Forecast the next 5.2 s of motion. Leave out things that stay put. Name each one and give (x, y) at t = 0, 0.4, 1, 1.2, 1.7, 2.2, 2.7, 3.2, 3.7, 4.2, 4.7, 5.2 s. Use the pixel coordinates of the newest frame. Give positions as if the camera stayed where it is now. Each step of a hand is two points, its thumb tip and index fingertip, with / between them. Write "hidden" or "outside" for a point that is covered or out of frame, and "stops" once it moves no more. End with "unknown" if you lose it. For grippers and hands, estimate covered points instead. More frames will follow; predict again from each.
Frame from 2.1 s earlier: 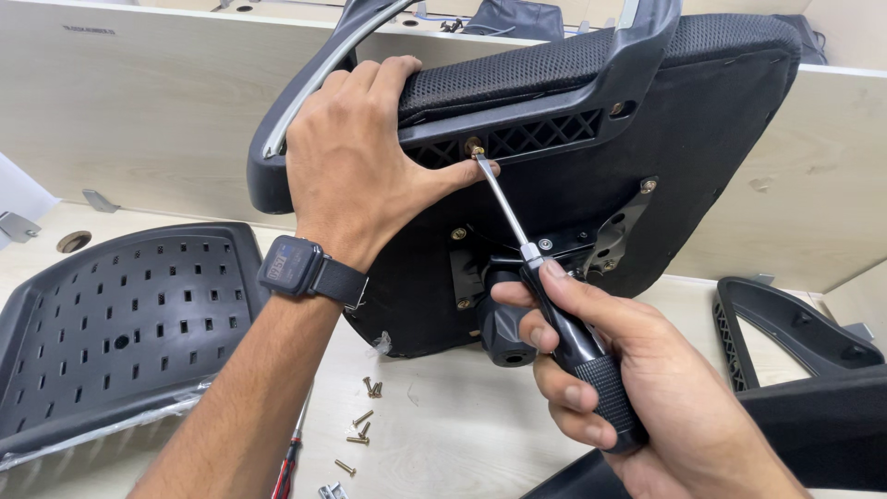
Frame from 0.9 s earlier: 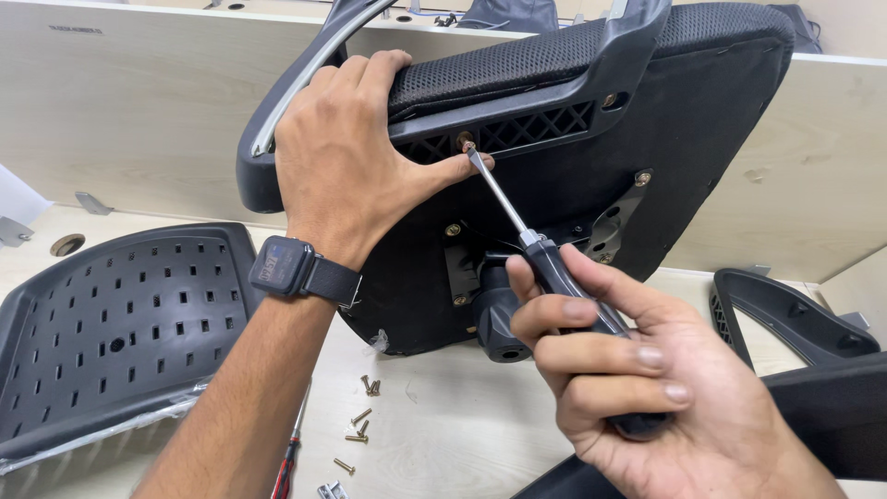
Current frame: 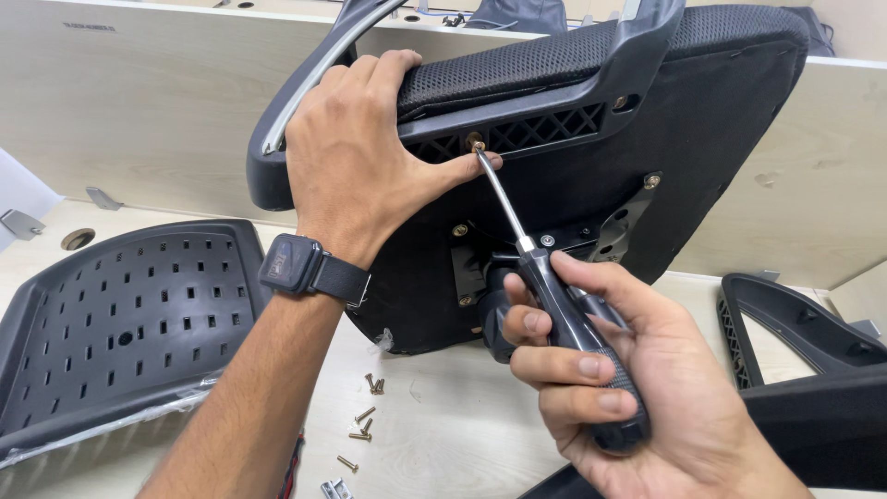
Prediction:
black-handled screwdriver: (553, 298) (560, 279) (558, 295) (559, 302) (558, 282) (558, 295) (555, 281) (557, 287) (556, 290) (559, 279) (553, 285) (557, 295)
right hand: (571, 252)/(520, 285) (547, 290)/(551, 327) (571, 250)/(516, 281) (571, 272)/(543, 297) (588, 250)/(511, 273) (560, 284)/(536, 314) (552, 285)/(538, 312) (567, 281)/(551, 321) (567, 277)/(548, 331) (596, 255)/(506, 260) (578, 252)/(497, 273) (574, 258)/(517, 285)

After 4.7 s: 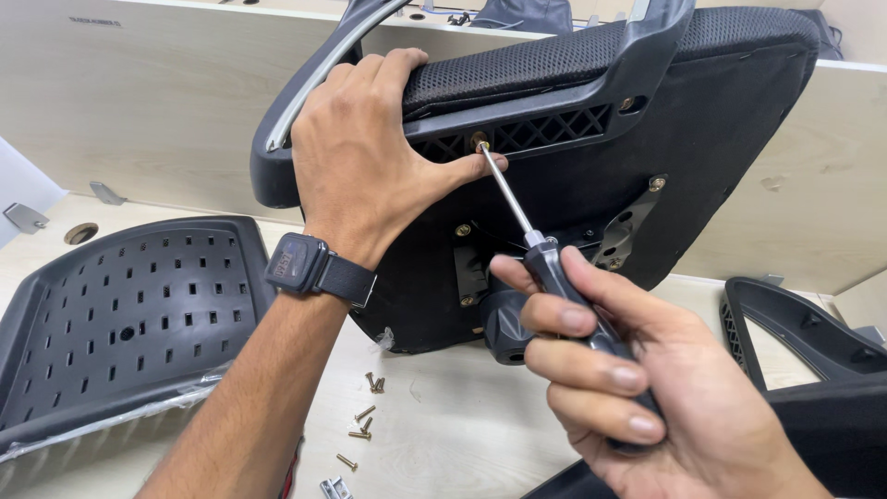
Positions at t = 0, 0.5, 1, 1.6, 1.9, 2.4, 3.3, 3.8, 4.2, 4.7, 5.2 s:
black-handled screwdriver: (560, 288) (562, 299) (567, 291) (556, 285) (546, 305) (552, 287) (549, 301) (538, 304) stops
right hand: (585, 256)/(503, 276) (580, 262)/(522, 288) (591, 245)/(531, 271) (580, 254)/(516, 261) (560, 257)/(488, 300) (574, 250)/(517, 262) (573, 239)/(530, 299) (555, 249)/(498, 287) (552, 261)/(520, 303) (567, 245)/(508, 287) (556, 244)/(501, 288)

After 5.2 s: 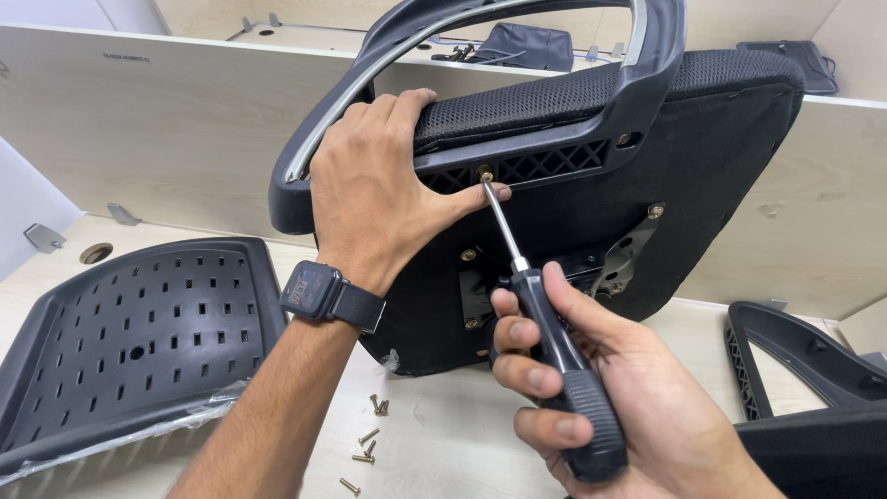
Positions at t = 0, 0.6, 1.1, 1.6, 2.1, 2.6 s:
right hand: (561, 266)/(509, 307) (563, 265)/(508, 305) (559, 256)/(518, 300) (542, 264)/(513, 298) (546, 260)/(494, 293) (561, 269)/(487, 289)

